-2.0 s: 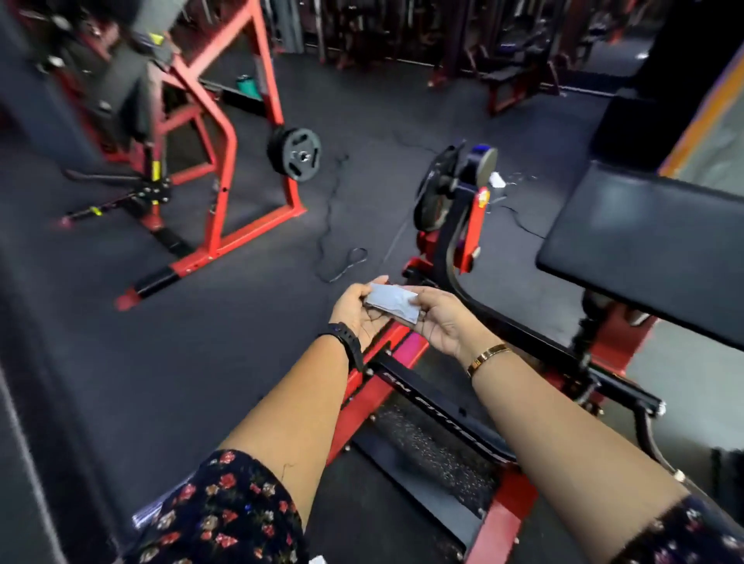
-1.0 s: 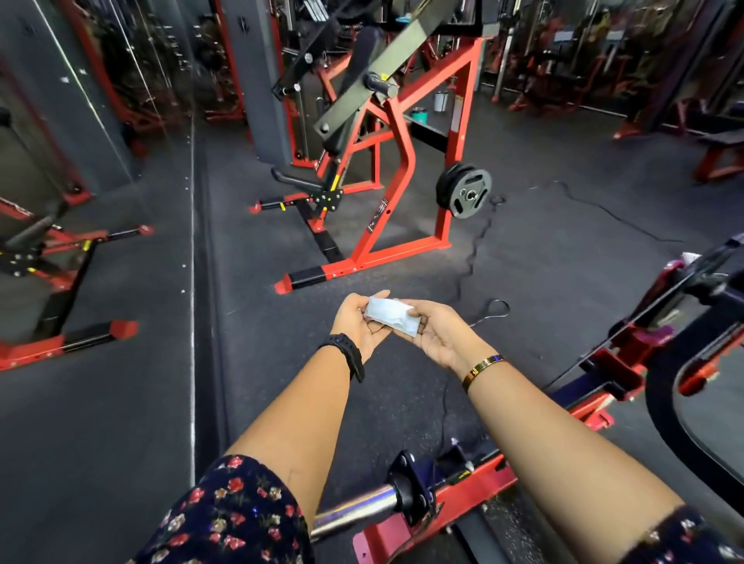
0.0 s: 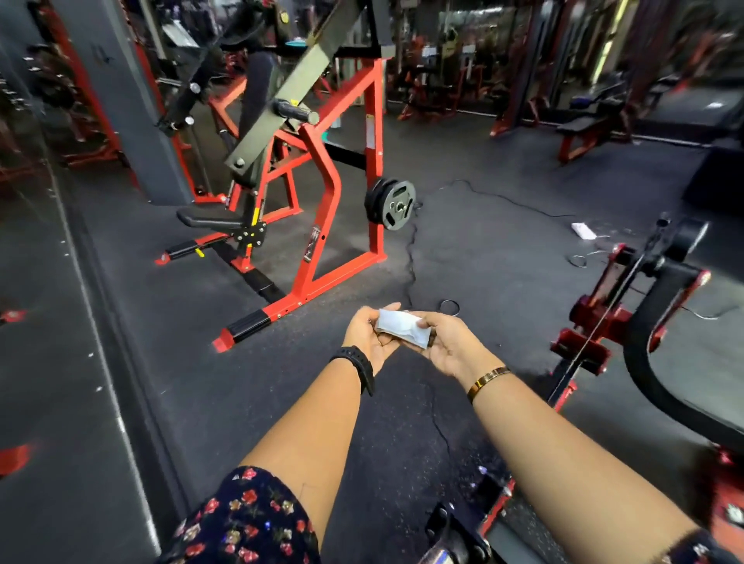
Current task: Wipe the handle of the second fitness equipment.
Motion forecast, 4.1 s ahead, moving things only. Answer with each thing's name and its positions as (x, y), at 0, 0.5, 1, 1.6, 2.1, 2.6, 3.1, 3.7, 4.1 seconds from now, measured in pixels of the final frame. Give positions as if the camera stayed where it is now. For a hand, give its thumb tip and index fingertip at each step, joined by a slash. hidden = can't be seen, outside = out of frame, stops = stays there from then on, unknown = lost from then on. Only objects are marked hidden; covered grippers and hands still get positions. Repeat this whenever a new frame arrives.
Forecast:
folded white wipe: (403, 328) (410, 307) (442, 300) (366, 248) (278, 207) (222, 173) (162, 169) (107, 155) (99, 149)
left hand: (379, 317)/(400, 310) (390, 297)/(409, 290) (427, 291)/(444, 285) (357, 240)/(369, 234) (266, 205)/(275, 199) (200, 166)/(216, 165) (141, 164)/(156, 164) (86, 149)/(101, 149) (79, 143)/(93, 144)
right hand: (417, 329)/(403, 319) (422, 306)/(412, 299) (455, 299)/(443, 290) (376, 250)/(368, 239) (291, 203)/(284, 198) (234, 163)/(227, 164) (170, 160)/(165, 160) (117, 148)/(111, 147) (108, 143)/(102, 143)

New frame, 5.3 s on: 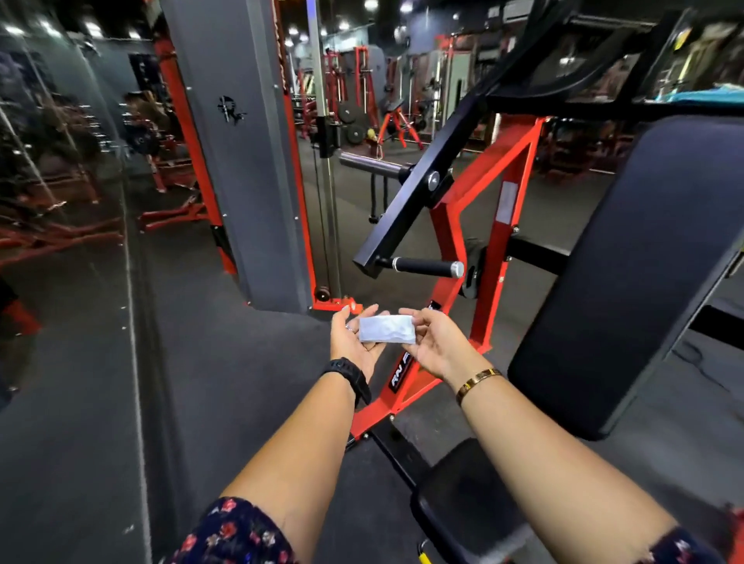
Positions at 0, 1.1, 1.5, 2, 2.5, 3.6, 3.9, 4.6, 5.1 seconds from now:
folded white wipe: (387, 329) (406, 245) (405, 240) (402, 243) (408, 244) hidden hidden hidden (417, 257)
left hand: (352, 305)/(381, 311) (388, 231)/(405, 236) (390, 227)/(404, 233) (384, 233)/(395, 235) (391, 266)/(396, 243) (395, 262)/(400, 241) (396, 261)/(400, 240) (397, 263)/(401, 240) (395, 263)/(402, 247)
right hand: (414, 328)/(400, 317) (421, 242)/(414, 236) (409, 242)/(413, 233) (405, 242)/(404, 239) (408, 249)/(410, 236) (398, 274)/(404, 258) (419, 269)/(428, 250) (400, 277)/(404, 262) (413, 282)/(416, 262)

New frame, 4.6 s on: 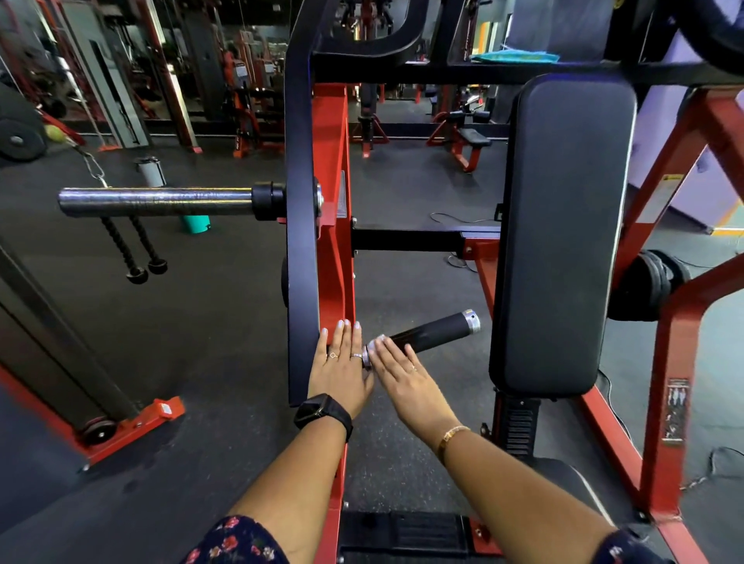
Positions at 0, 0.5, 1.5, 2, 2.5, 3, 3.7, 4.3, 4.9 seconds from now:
folded white wipe: hidden (398, 332) (420, 328) (440, 320) (426, 328) (472, 313) (473, 312) (473, 312) (482, 320)
left hand: (373, 359)/(355, 319) (376, 362)/(350, 326) (386, 359)/(366, 323) (393, 357)/(368, 323) (395, 361)/(371, 326) (435, 348)/(409, 307) (433, 354)/(410, 316) (426, 356)/(404, 319) (425, 359)/(405, 317)
right hand: (402, 380)/(379, 350) (426, 376)/(400, 341) (449, 367)/(421, 327) (470, 358)/(442, 321) (455, 369)/(428, 332) (498, 360)/(474, 314) (476, 327)/(461, 295) (474, 319)/(464, 299) (477, 318)/(475, 309)

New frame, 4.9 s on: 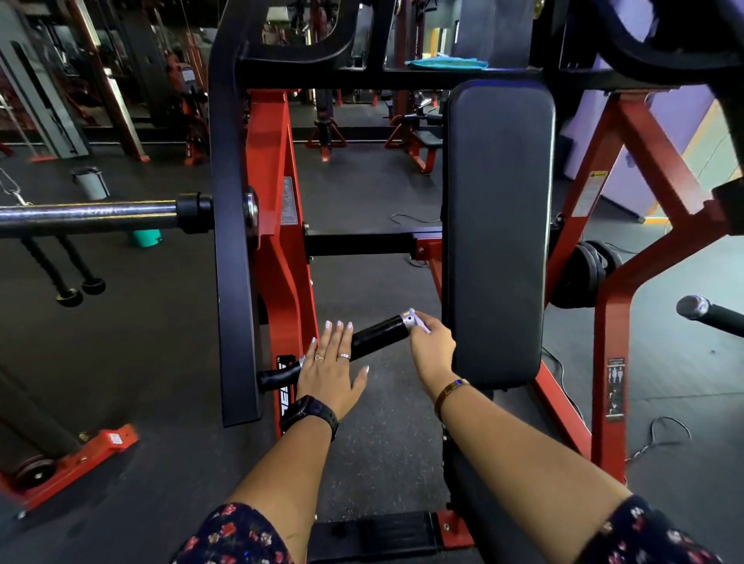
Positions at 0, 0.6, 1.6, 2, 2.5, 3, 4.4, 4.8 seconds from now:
folded white wipe: (418, 321) (377, 325) (310, 356) (307, 360) (304, 350) (353, 327) (313, 360) (337, 382)
left hand: (364, 363)/(344, 323) (330, 368)/(301, 324) (312, 371)/(287, 329) (303, 362)/(300, 333) (307, 370)/(289, 330) (326, 369)/(297, 329) (308, 366)/(296, 330) (313, 378)/(297, 330)
right hand: (413, 319)/(412, 310) (389, 362)/(377, 319) (344, 391)/(313, 360) (321, 388)/(309, 363) (320, 380)/(306, 355) (373, 370)/(354, 331) (329, 398)/(312, 370) (344, 382)/(341, 377)

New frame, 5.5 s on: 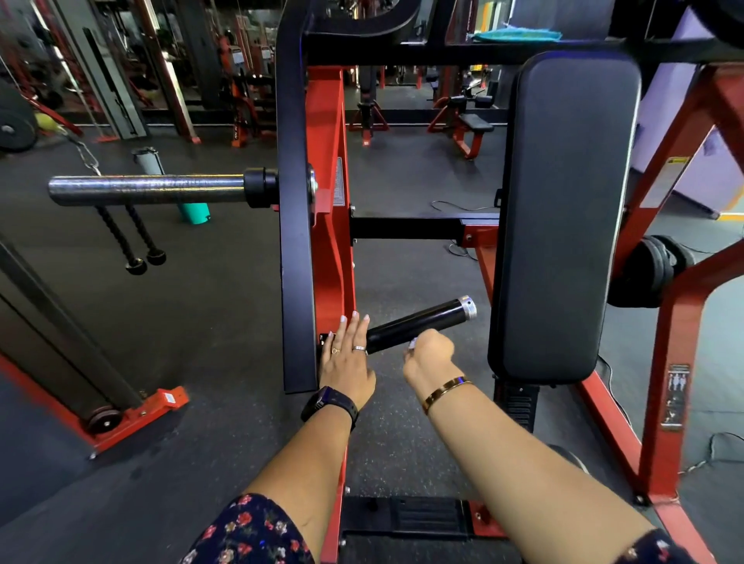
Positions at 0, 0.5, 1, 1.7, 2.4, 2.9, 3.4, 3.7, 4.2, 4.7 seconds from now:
folded white wipe: (413, 344) (423, 337) (435, 317) (453, 295) hidden hidden (364, 346) (368, 337) (374, 324) (374, 328)
left hand: (362, 356)/(360, 308) (364, 362)/(365, 313) (372, 357)/(366, 308) (366, 360)/(356, 308) (367, 356)/(346, 307) (369, 356)/(344, 309) (358, 337)/(339, 306) (366, 348)/(343, 310) (370, 360)/(349, 312) (379, 350)/(360, 305)
right hand: (424, 343)/(415, 332) (432, 332)/(419, 323) (447, 352)/(446, 306) (472, 333)/(457, 297) (389, 317)/(389, 324) (389, 316)/(388, 313) (387, 385)/(368, 353) (364, 338)/(359, 322) (404, 343)/(390, 316) (397, 371)/(376, 340)

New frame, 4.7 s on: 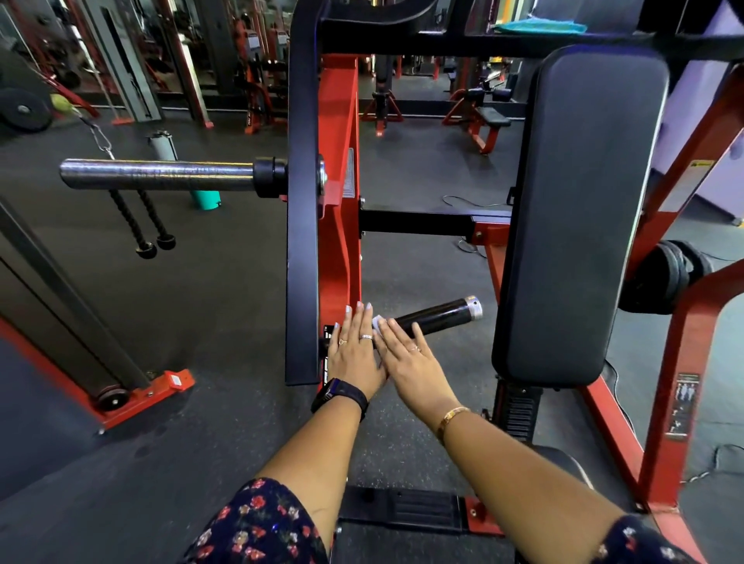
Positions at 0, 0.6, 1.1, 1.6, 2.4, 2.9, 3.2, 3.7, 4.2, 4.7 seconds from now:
folded white wipe: (378, 323) (425, 306) (466, 291) (480, 313) (465, 295) (466, 294) (454, 303) (434, 303) (396, 328) (367, 320)
left hand: (381, 346)/(365, 300) (442, 335)/(428, 285) (442, 339)/(431, 291) (439, 344)/(428, 296) (437, 353)/(427, 300) (437, 351)/(427, 299) (410, 359)/(395, 307) (383, 349)/(368, 301) (371, 355)/(358, 307) (372, 364)/(359, 321)
right hand: (399, 367)/(379, 336) (465, 321)/(459, 284) (469, 328)/(467, 288) (471, 335)/(479, 291) (462, 302)/(453, 295) (459, 313)/(455, 290) (484, 347)/(464, 302) (476, 341)/(442, 306) (435, 357)/(405, 328) (395, 355)/(371, 332)

